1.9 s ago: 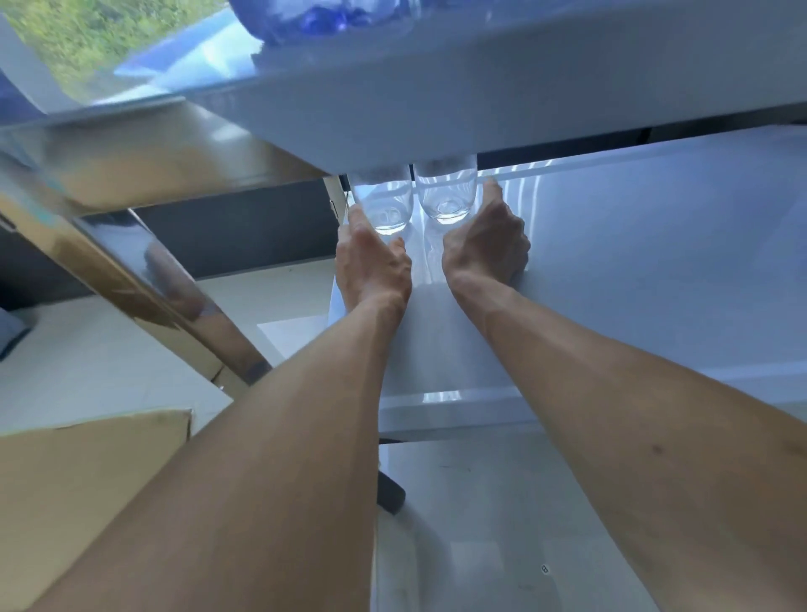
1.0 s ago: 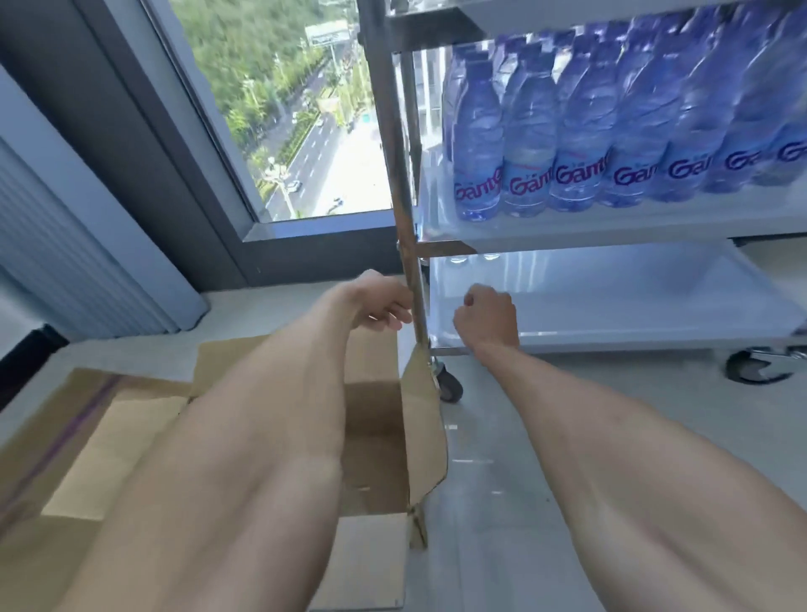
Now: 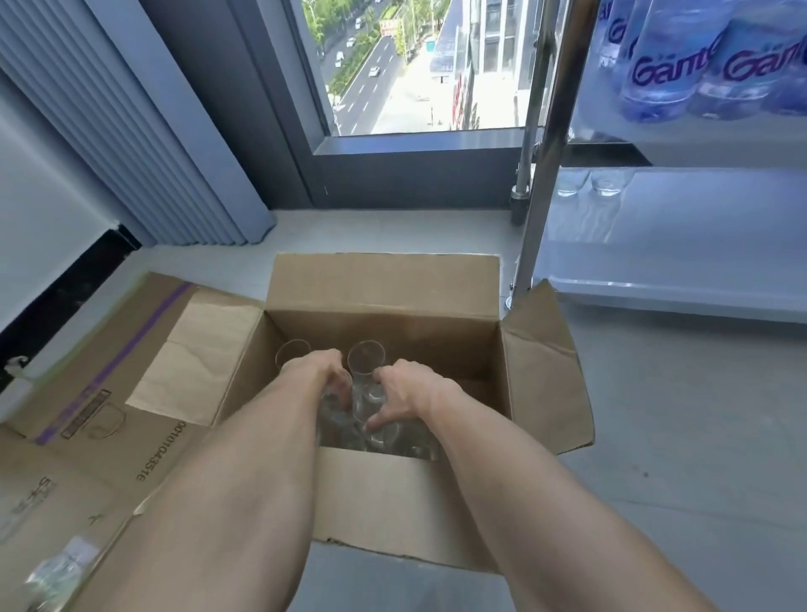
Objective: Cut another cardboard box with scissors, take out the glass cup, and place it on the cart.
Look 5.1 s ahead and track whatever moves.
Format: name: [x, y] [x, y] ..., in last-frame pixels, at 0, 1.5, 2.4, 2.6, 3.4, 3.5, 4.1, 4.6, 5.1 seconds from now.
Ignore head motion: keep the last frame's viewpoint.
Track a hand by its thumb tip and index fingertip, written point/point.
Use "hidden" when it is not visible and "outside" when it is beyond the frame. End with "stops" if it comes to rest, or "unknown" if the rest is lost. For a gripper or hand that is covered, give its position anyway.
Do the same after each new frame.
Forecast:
clear glass cup: [335, 406] [740, 260] [658, 208] [640, 198] [593, 207] [590, 203] [578, 196] [577, 199] [574, 204]
clear glass cup: [380, 410] [729, 252] [708, 211] [689, 203] [639, 206] [634, 204] [626, 197] [625, 200] [626, 204]
left hand: [354, 419]/[339, 378] [703, 252]/[617, 212] [659, 227]/[622, 184] [640, 216]/[616, 167] [603, 226]/[562, 211] [599, 221]/[561, 205] [583, 197]/[554, 188] [575, 207]/[541, 190] [582, 254]/[583, 257]
right hand: [366, 428]/[381, 387] [685, 252]/[722, 225] [686, 220]/[715, 192] [667, 209]/[702, 188] [614, 231]/[666, 197] [610, 225]/[660, 195] [613, 200]/[660, 181] [624, 214]/[670, 187] [632, 270]/[648, 236]

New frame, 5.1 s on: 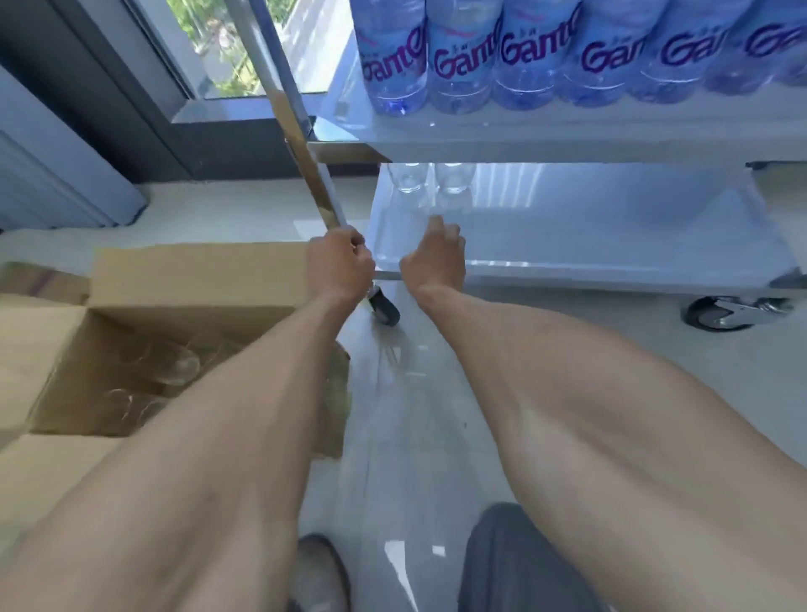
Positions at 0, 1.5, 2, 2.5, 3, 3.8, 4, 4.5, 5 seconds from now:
clear glass cup: hidden [199, 429] [180, 392] [143, 318] [308, 236] [399, 215] [401, 203] stops
clear glass cup: hidden [259, 425] [249, 381] [269, 278] [412, 225] [472, 206] [468, 208] [474, 207] [464, 195]
left hand: [354, 247]/[362, 249] [172, 431]/[159, 409] [183, 381]/[153, 373] [142, 279]/[66, 259] [333, 222]/[282, 202] [419, 212]/[381, 173] [425, 202]/[396, 168] [423, 195]/[395, 163] [425, 225]/[382, 205]
right hand: [414, 257]/[432, 222] [232, 425]/[214, 387] [228, 392]/[237, 355] [230, 272]/[257, 217] [409, 249]/[436, 187] [461, 218]/[499, 177] [458, 217]/[498, 176] [455, 228]/[515, 201] [447, 221]/[491, 197]

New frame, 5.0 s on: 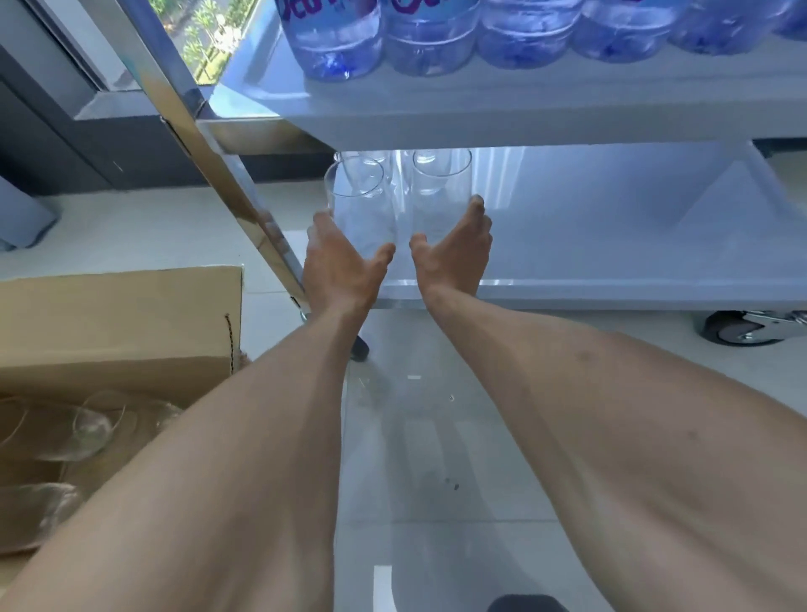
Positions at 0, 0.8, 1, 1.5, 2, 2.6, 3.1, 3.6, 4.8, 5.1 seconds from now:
clear glass cup: [440, 197] [432, 195] [430, 197] [426, 197] stops
clear glass cup: [32, 515] [32, 515] [32, 515] [32, 515] [32, 515] [32, 515] [32, 515] [32, 515] [40, 504] outside
clear glass cup: [130, 416] [130, 416] [130, 416] [130, 416] [130, 416] [130, 416] [130, 416] [130, 416] [87, 425] [1, 412]
left hand: [393, 238]/[335, 213] [368, 207]/[323, 186] [361, 220]/[322, 186] [351, 206]/[328, 188] [363, 221]/[329, 192] [237, 251]/[250, 250] outside [39, 515]/[30, 495] [2, 498]/outside outside
right hand: [421, 231]/[475, 198] [418, 212]/[466, 181] [423, 221]/[464, 186] [433, 221]/[452, 202] [426, 224]/[450, 198] [392, 277]/[399, 262] [11, 419]/[11, 411] [90, 453]/[58, 401] [83, 443]/[85, 412] outside

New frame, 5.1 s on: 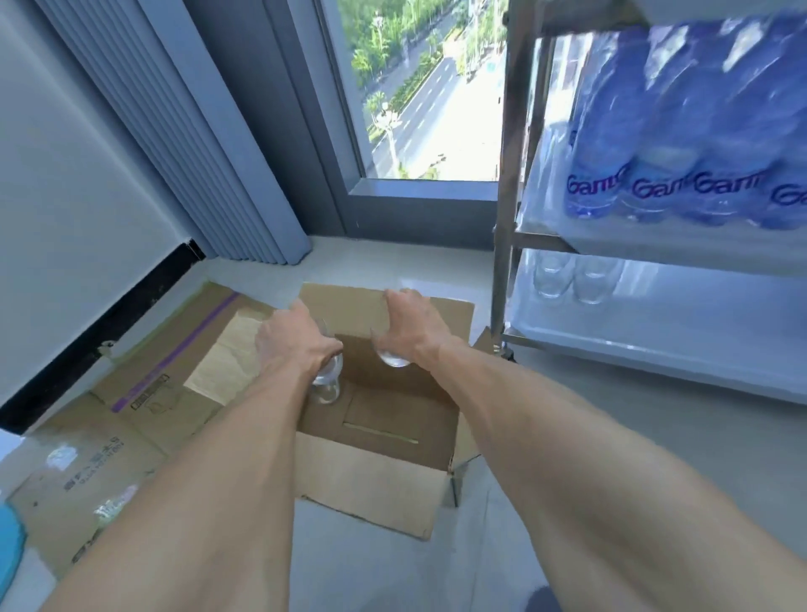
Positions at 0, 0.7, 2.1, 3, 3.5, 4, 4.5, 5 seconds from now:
clear glass cup: [325, 366] [538, 323] [557, 281] [544, 289] [551, 286] stops
clear glass cup: [392, 347] [613, 328] [605, 287] [596, 295] stops
clear glass cup: [325, 390] [325, 390] [325, 390] [325, 390] [325, 390] [325, 390] [325, 390] [322, 373]
left hand: [334, 340]/[301, 325] [567, 312]/[544, 281] [582, 286]/[555, 251] [559, 301]/[531, 281] [544, 300]/[530, 279] [482, 311]/[475, 298] [323, 394]/[305, 389] [329, 367]/[296, 357]
right hand: [377, 332]/[386, 315] [613, 322]/[628, 286] [594, 285]/[635, 258] [588, 306]/[622, 292] [599, 328]/[624, 318] [577, 317]/[579, 309] [385, 363]/[384, 361] [335, 390]/[350, 365]

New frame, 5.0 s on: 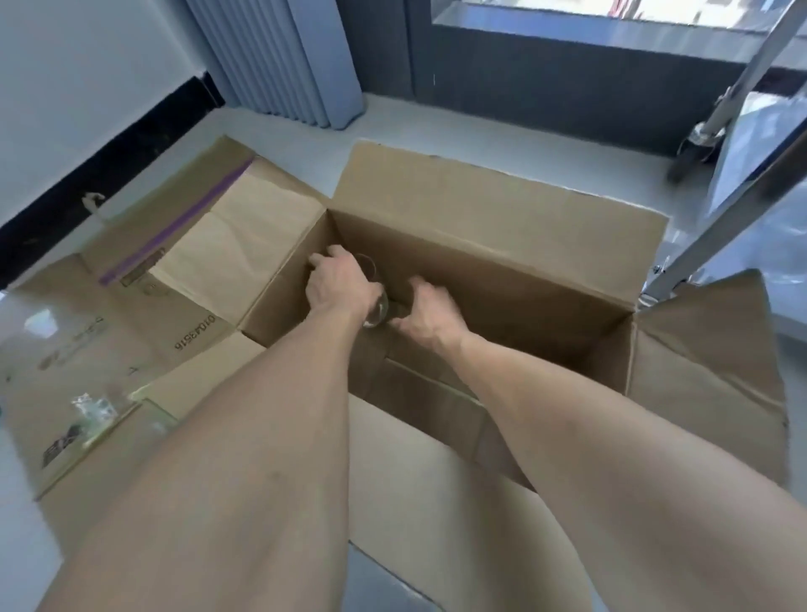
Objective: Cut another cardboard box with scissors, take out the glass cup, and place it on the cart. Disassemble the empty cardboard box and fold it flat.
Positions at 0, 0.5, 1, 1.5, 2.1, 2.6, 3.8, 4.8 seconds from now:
clear glass cup: [368, 290] [417, 321] outside outside outside outside outside outside
left hand: [381, 286]/[334, 261] [428, 314]/[391, 297] unknown
right hand: [386, 322]/[411, 287] [429, 344]/[457, 282] outside outside outside outside outside [471, 310]/[471, 308]

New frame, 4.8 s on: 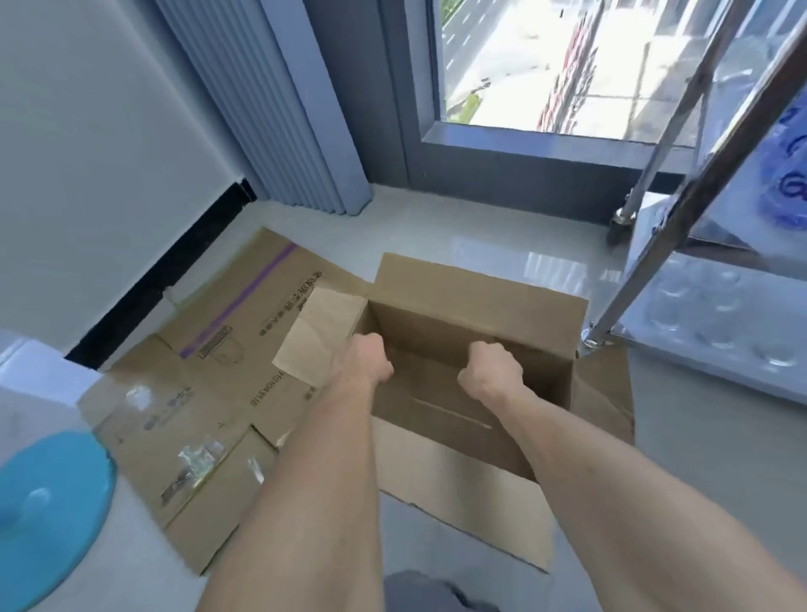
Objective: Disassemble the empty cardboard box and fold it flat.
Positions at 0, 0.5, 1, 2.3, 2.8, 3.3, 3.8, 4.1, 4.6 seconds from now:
brown CLEAR cardboard box: [448, 391] [448, 391] [448, 391] [447, 394] [449, 390] [439, 356] [351, 348] [368, 362] [409, 364]
left hand: [380, 363]/[379, 358] [416, 406]/[425, 400] [408, 393]/[412, 392] [313, 401]/[324, 403] [346, 394]/[356, 391] [311, 386]/[317, 390] [283, 345]/[273, 338] [296, 381]/[287, 373] [291, 362]/[283, 354]
right hand: [474, 369]/[474, 367] [517, 451]/[512, 448] [542, 432]/[532, 420] [409, 461]/[417, 438] [420, 431]/[420, 431] [392, 340]/[396, 349] [390, 327]/[370, 322] [425, 322]/[421, 360] [377, 346]/[390, 299]

